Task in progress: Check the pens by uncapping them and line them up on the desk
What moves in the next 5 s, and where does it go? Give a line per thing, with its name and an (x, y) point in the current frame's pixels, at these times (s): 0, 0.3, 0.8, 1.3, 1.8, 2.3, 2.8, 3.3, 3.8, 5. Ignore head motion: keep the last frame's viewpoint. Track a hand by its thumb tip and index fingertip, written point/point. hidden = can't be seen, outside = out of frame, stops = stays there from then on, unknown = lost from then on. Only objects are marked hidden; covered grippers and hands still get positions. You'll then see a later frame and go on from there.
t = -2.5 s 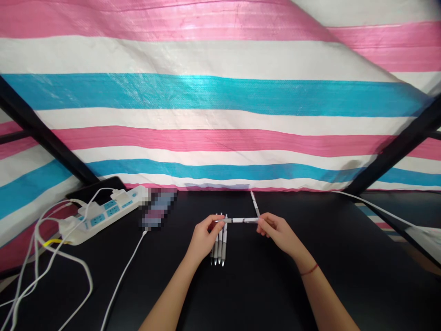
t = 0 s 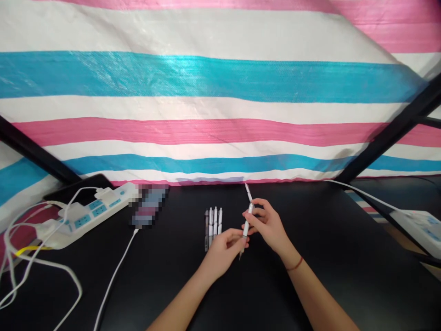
white pen with grey grip: (246, 229) (247, 231) (245, 228) (246, 229) (247, 230) (247, 230) (247, 230) (247, 231) (248, 233) (249, 196)
left hand: (249, 240)/(249, 236) (249, 240)/(247, 238) (246, 237)/(244, 235) (249, 240)/(244, 236) (249, 241)/(245, 236) (249, 242)/(244, 237) (249, 242)/(245, 237) (249, 242)/(245, 237) (250, 244)/(245, 238) (229, 220)/(226, 211)
right hand: (247, 214)/(251, 204) (247, 216)/(251, 205) (247, 216)/(250, 200) (247, 219)/(249, 201) (247, 218)/(250, 202) (247, 220)/(248, 202) (247, 219)/(250, 202) (248, 219)/(250, 202) (247, 219)/(248, 203) (252, 212)/(253, 218)

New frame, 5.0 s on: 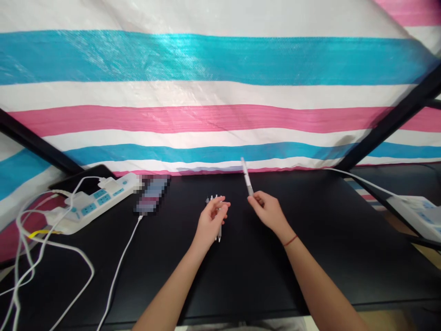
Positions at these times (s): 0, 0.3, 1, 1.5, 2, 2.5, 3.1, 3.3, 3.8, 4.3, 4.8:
white pen with grey grip: (248, 183) (259, 186) (254, 186) stops
white pen with grey grip: (220, 230) (220, 230) (220, 230) (220, 230) (220, 230) (220, 230) (220, 230) (220, 230) (220, 230) (231, 232) (242, 211)
left hand: (228, 206)/(225, 198) (222, 205)/(223, 202) (216, 204)/(218, 202) (214, 206)/(216, 204) (215, 207)/(218, 205) (216, 208)/(219, 206) (216, 209)/(220, 206) (215, 208)/(220, 206) (214, 208)/(217, 200) (216, 210)/(220, 201) (231, 215)/(233, 207)
right hand: (250, 198)/(252, 204) (262, 196)/(267, 203) (258, 197)/(264, 204) (253, 198)/(261, 204) (251, 196)/(257, 194) (254, 196)/(249, 189) (249, 189)/(253, 191) (248, 189)/(253, 191) (229, 215)/(217, 208) (245, 219)/(240, 221) (251, 212)/(248, 209)

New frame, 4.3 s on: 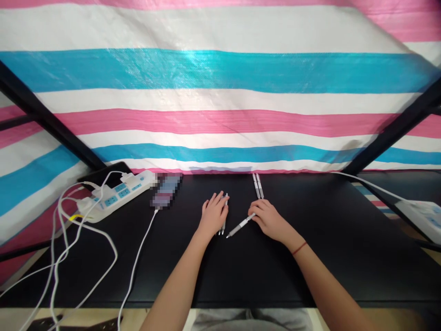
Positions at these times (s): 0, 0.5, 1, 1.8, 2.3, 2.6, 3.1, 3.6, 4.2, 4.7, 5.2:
white pen with grey grip: (243, 223) (252, 205) (253, 208) (249, 204) (250, 204) (250, 203) (253, 201) (261, 196) (264, 196) (260, 198) (249, 203)
left hand: (226, 206)/(230, 198) (241, 210)/(243, 203) (244, 212)/(244, 212) (238, 210)/(239, 207) (238, 207)/(240, 204) (237, 207)/(239, 204) (234, 204)/(237, 199) (229, 202)/(231, 198) (229, 202)/(230, 198) (233, 205)/(234, 200) (237, 208)/(238, 202)
right hand: (254, 214)/(250, 217) (260, 207)/(258, 205) (264, 205)/(260, 205) (264, 202)/(261, 203) (266, 198)/(263, 204) (265, 203)/(263, 196) (267, 202)/(266, 199) (277, 197)/(275, 191) (280, 195)/(277, 192) (276, 197)/(274, 194) (268, 203)/(264, 198)

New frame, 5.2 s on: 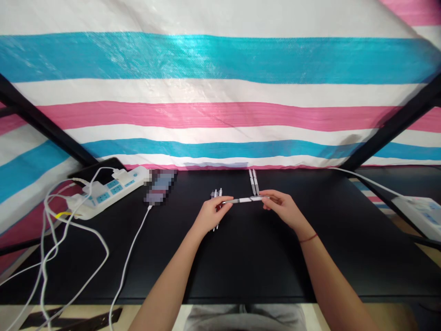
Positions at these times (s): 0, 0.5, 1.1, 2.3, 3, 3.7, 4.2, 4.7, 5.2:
white pen with grey grip: (244, 200) (245, 200) (245, 200) (245, 198) (254, 202) (241, 206) stops
left hand: (231, 205)/(233, 199) (230, 204)/(233, 199) (230, 203)/(233, 198) (227, 200)/(230, 197) (245, 215)/(245, 213) (245, 211)/(243, 211) (246, 210)/(240, 213) stops
right hand: (262, 200)/(259, 195) (263, 200)/(261, 200) (263, 201)/(262, 198) (263, 201)/(262, 197) (268, 189)/(269, 181) (240, 193)/(243, 183) (242, 197)/(244, 182) stops

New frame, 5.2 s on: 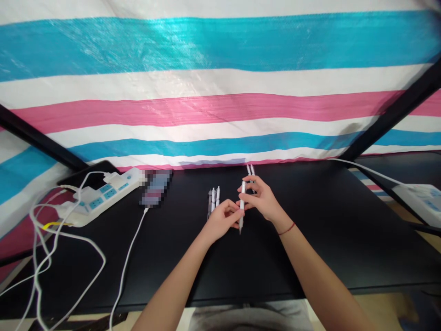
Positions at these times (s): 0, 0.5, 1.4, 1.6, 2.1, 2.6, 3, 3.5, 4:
white pen with grey grip: (242, 206) (242, 207) (243, 207) (242, 207) (241, 204) (224, 187) (265, 178) (260, 178) (261, 177)
white pen with grey grip: (218, 198) (218, 198) (218, 198) (218, 198) (218, 198) (218, 198) (218, 198) (218, 198) (238, 206)
left hand: (245, 211)/(238, 213) (246, 211)/(238, 213) (246, 212)/(239, 214) (246, 212)/(239, 213) (245, 211)/(238, 213) (230, 199)/(228, 191) (220, 197)/(222, 194) (219, 204)/(216, 205) (234, 209)/(236, 208)
right hand: (241, 196)/(244, 181) (241, 196)/(244, 182) (241, 195)/(242, 182) (240, 196)/(243, 182) (240, 194)/(242, 178) (233, 201)/(232, 200) (267, 184)/(267, 189) (262, 182)/(263, 188) (248, 196)/(249, 187)

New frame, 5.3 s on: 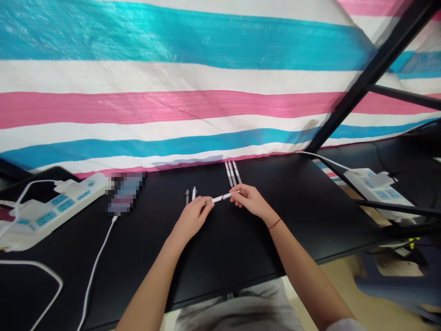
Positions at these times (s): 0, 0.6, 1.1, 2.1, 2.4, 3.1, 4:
white pen with grey grip: (221, 198) (221, 195) (220, 195) (220, 196) (220, 195) (233, 184) (229, 188)
left hand: (213, 204)/(216, 202) (209, 202)/(210, 200) (207, 201)/(210, 201) (208, 201)/(211, 201) (206, 200)/(209, 199) (198, 196)/(202, 192) (199, 197)/(201, 192)
right hand: (232, 194)/(231, 195) (233, 193)/(232, 191) (234, 192)/(233, 189) (234, 193)/(234, 190) (236, 190)/(236, 196) (252, 180)/(251, 179) (246, 184)/(244, 182)

